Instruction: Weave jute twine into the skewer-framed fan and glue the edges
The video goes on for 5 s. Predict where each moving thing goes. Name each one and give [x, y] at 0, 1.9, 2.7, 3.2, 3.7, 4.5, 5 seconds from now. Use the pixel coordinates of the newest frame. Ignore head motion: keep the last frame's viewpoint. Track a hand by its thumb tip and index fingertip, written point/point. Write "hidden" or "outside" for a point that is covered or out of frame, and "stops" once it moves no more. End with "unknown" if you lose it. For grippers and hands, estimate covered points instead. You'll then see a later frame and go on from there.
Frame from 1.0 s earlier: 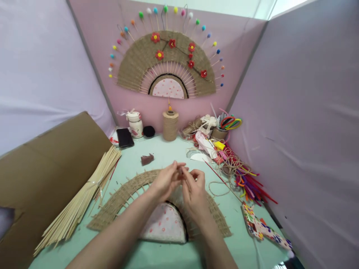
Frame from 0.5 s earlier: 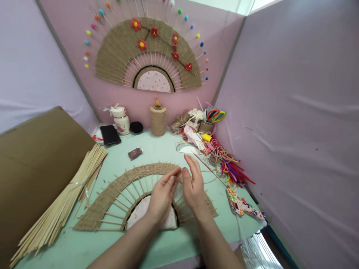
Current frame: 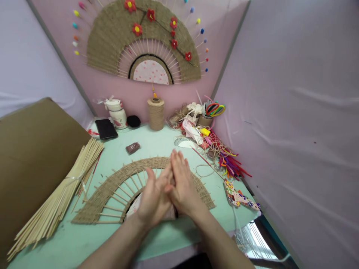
small piece of brown modeling clay: hidden hidden [165, 173] [161, 173] [163, 174] [172, 176] [174, 175]
left hand: [149, 163]/[175, 156] [144, 183]/[167, 157] [157, 168]/[160, 166] [147, 165]/[150, 163] [143, 169]/[146, 165] [165, 163]/[166, 162] [175, 173]/[177, 172]

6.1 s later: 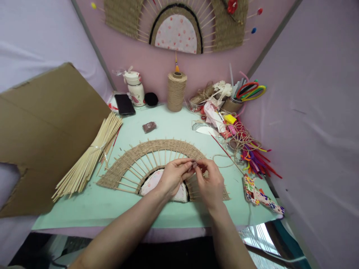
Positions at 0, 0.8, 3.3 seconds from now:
left hand: [193, 162]/[193, 160] [200, 167]/[208, 149] [175, 146]/[188, 134]
right hand: [198, 166]/[195, 163] [213, 172]/[210, 141] [186, 187]/[190, 143]

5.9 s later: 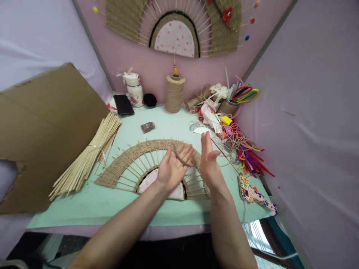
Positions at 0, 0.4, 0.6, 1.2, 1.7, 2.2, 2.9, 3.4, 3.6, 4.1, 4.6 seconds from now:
small piece of brown modeling clay: [181, 159] [186, 151] [170, 157] [178, 158] hidden hidden [212, 163] [217, 171] [215, 177] [214, 173] [209, 170]
left hand: [170, 146]/[184, 142] [164, 144]/[184, 136] [158, 144]/[181, 136] [160, 142]/[182, 137] [167, 149]/[182, 139] [178, 149]/[198, 145] [214, 163]/[213, 161] [206, 162]/[210, 164] [206, 163]/[215, 168] [210, 161]/[217, 158] [206, 160]/[212, 155]
right hand: [210, 153]/[205, 133] [162, 186]/[184, 151] [157, 193]/[179, 154] [193, 166]/[190, 152] [170, 181]/[184, 148] [183, 172]/[193, 145] [218, 166]/[214, 158] [226, 181]/[222, 180] [224, 189]/[221, 187] [218, 185]/[219, 188] [213, 180]/[212, 181]

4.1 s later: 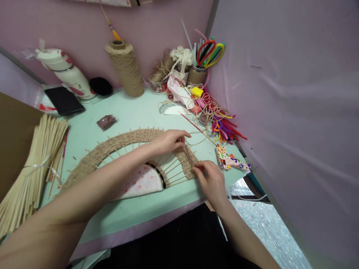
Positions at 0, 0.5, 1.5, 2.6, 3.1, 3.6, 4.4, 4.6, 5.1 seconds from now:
left hand: [183, 144]/[190, 139] [180, 144]/[185, 137] [176, 145]/[186, 138] [183, 151]/[185, 151] [184, 152]/[185, 151] [184, 149]/[185, 149] [183, 149]/[190, 144] [181, 147]/[188, 144] [179, 146]/[191, 130]
right hand: [194, 167]/[195, 169] [188, 163]/[188, 163] [188, 164]/[187, 164] [197, 162]/[189, 159] [201, 164]/[199, 159] [186, 153]/[184, 151] [189, 157]/[190, 156] [190, 158]/[191, 160] [194, 156]/[198, 147]

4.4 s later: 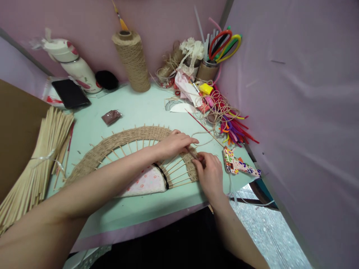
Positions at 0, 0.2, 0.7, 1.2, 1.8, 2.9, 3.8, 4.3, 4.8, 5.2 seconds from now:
small piece of brown modeling clay: [191, 153] [192, 153] [193, 152] [186, 147] [182, 143] [177, 139] [176, 139] [176, 138] [187, 148] [189, 149]
left hand: [188, 149]/[197, 144] [186, 147]/[194, 144] [184, 145]/[198, 130] [179, 142]/[191, 126] [174, 135]/[184, 124] [171, 135]/[179, 120] [163, 134]/[176, 120] [162, 137]/[175, 124] [174, 139]/[184, 129] [181, 140]/[189, 131]
right hand: [195, 158]/[196, 157] [195, 159]/[196, 161] [201, 158]/[206, 148] [191, 157]/[188, 147] [189, 156]/[185, 145] [183, 151]/[179, 139] [183, 153]/[179, 140] [185, 154]/[181, 141] [199, 160]/[198, 151] [197, 161]/[195, 153]

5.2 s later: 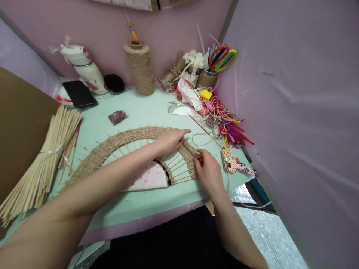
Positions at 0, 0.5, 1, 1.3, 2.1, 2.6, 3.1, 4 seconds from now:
small piece of brown modeling clay: [190, 148] [192, 150] [192, 150] [192, 150] [194, 153] [193, 153] [184, 144] [178, 139]
left hand: [183, 140]/[190, 132] [181, 142]/[192, 134] [183, 144]/[195, 137] [181, 144]/[195, 140] [186, 151]/[201, 149] [188, 156]/[202, 155] [159, 129]/[171, 122] [167, 133]/[176, 127]
right hand: [198, 159]/[195, 152] [202, 161]/[200, 153] [198, 162]/[197, 153] [199, 164]/[196, 156] [204, 165]/[202, 157] [203, 167]/[199, 160] [200, 162]/[196, 157] [190, 148]/[185, 139]

